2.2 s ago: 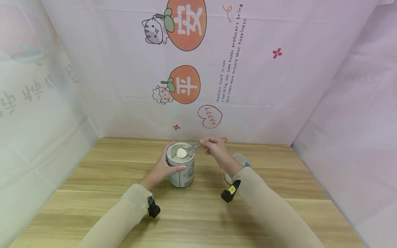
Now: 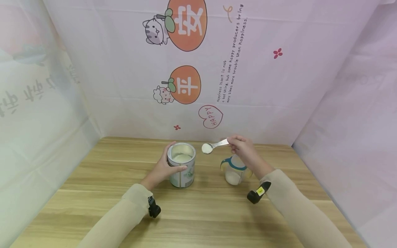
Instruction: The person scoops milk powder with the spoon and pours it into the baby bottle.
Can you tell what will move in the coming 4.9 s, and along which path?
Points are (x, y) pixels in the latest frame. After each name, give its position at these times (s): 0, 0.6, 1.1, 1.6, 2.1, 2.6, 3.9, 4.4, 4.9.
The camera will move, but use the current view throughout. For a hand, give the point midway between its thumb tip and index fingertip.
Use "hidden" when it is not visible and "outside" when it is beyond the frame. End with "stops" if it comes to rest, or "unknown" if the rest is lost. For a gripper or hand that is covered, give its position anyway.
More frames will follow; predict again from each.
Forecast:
metal measuring spoon: (216, 145) (231, 148) (240, 149) (248, 152) (251, 154) (250, 156) (245, 159) stops
right hand: (231, 142) (247, 144) (257, 146) (264, 150) (267, 152) (266, 153) (258, 158) (255, 160) (252, 162)

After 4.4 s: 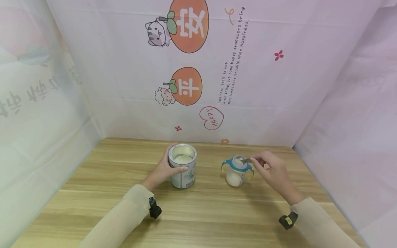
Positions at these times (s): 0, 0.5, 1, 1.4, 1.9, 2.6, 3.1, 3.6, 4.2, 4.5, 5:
metal measuring spoon: (245, 161) (244, 161) (244, 160) (245, 159) (247, 158) (248, 157) (250, 155) (250, 153) (244, 149) (238, 148) (221, 146)
right hand: (256, 162) (253, 163) (255, 163) (254, 163) (257, 159) (263, 155) (266, 152) (266, 152) (260, 150) (254, 148) (238, 145)

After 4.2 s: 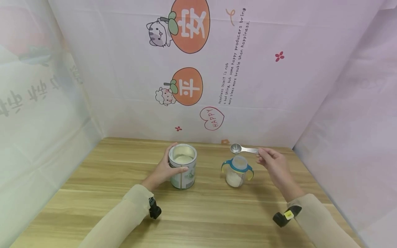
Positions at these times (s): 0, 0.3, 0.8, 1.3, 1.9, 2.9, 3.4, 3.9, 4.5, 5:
metal measuring spoon: (244, 149) (238, 148) (221, 146) (210, 146) (198, 148) (189, 154) (186, 156) (185, 157) (182, 159) (181, 159)
right hand: (261, 150) (254, 148) (238, 145) (226, 143) (214, 144) (198, 147) (193, 150) (188, 152) (186, 155) (184, 156)

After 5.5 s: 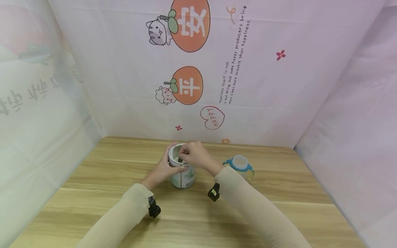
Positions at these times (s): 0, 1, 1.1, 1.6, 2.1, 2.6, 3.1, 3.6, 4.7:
metal measuring spoon: (181, 159) (181, 158) (181, 158) (185, 156) (188, 155) (190, 153) (190, 155) (191, 154) (195, 149)
right hand: (183, 156) (185, 152) (185, 152) (193, 148) (198, 147) (202, 146) (201, 146) (202, 145) (208, 141)

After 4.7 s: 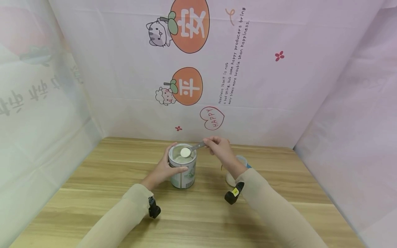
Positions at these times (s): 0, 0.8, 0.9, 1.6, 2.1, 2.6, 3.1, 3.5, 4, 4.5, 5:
metal measuring spoon: (194, 149) (206, 146) (208, 146) (227, 148) (245, 148) (250, 151) (251, 155) (250, 157) (247, 160) stops
right hand: (208, 141) (220, 140) (222, 139) (242, 142) (261, 145) (266, 148) (268, 151) (266, 153) (261, 155) (259, 157) (255, 158)

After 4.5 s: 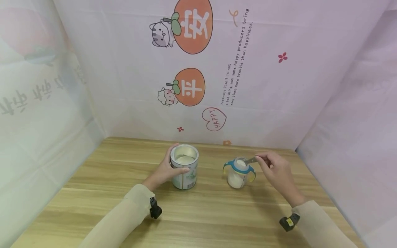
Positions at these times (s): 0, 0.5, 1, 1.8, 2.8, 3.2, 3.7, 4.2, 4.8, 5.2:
metal measuring spoon: (248, 162) (247, 162) (247, 162) (248, 161) (249, 160) (251, 158) (250, 155) (237, 151) (213, 148) (200, 150)
right hand: (261, 158) (257, 160) (256, 163) (257, 163) (263, 158) (267, 154) (268, 152) (254, 148) (229, 143) (216, 144)

